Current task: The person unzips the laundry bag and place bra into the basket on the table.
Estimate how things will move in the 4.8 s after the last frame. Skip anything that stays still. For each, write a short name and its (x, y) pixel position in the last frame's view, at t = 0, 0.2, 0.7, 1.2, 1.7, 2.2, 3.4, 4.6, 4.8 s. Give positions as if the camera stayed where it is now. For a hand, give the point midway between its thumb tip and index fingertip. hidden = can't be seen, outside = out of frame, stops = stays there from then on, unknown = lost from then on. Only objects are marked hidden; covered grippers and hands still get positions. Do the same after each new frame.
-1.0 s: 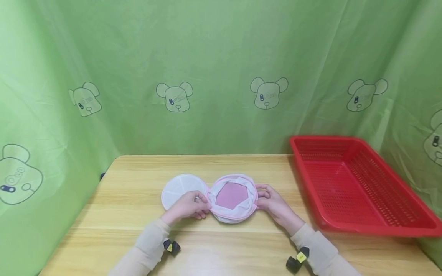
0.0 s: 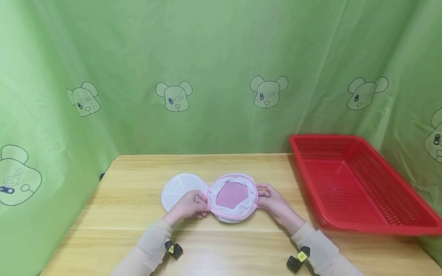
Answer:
right hand: (265, 193) (264, 194) (268, 187) (262, 173) (242, 184) (241, 190) (240, 194) (241, 189) (242, 187)

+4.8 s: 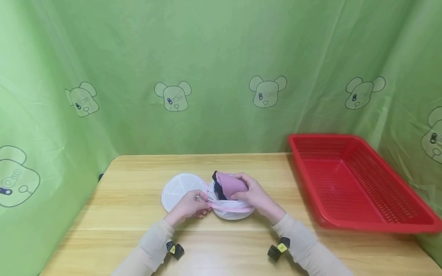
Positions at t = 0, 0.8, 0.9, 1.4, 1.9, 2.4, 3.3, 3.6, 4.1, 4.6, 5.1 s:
pink bra with black trim: (230, 186) (232, 183) (232, 182) (235, 176) (239, 170) (241, 165) (248, 156) (254, 154) (269, 152) (284, 151) (299, 148)
right hand: (242, 187) (244, 181) (244, 180) (247, 174) (250, 167) (253, 163) (260, 154) (266, 152) (280, 149) (295, 148) (309, 146)

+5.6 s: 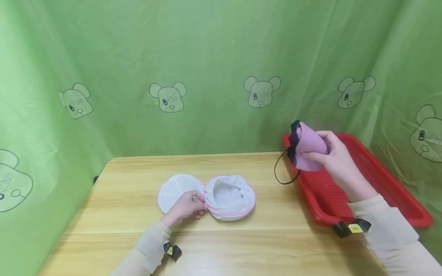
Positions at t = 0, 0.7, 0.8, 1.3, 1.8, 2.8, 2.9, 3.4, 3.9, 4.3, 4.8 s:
pink bra with black trim: (307, 146) (324, 148) (325, 148) (333, 149) (335, 146) (333, 144) (333, 145) (334, 144) (331, 145) (330, 146) (327, 150)
right hand: (316, 144) (333, 146) (334, 147) (342, 147) (343, 144) (341, 142) (341, 142) (342, 142) (342, 143) (341, 144) (339, 147)

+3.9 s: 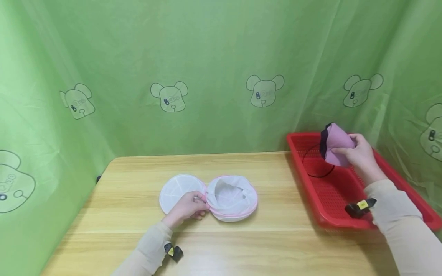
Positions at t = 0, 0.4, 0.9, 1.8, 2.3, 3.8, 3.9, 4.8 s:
pink bra with black trim: (336, 145) (335, 146) (332, 150) (328, 161) (325, 166) (326, 174) stops
right hand: (347, 143) (346, 144) (344, 147) (340, 156) (335, 161) (338, 162) (339, 161) (342, 151)

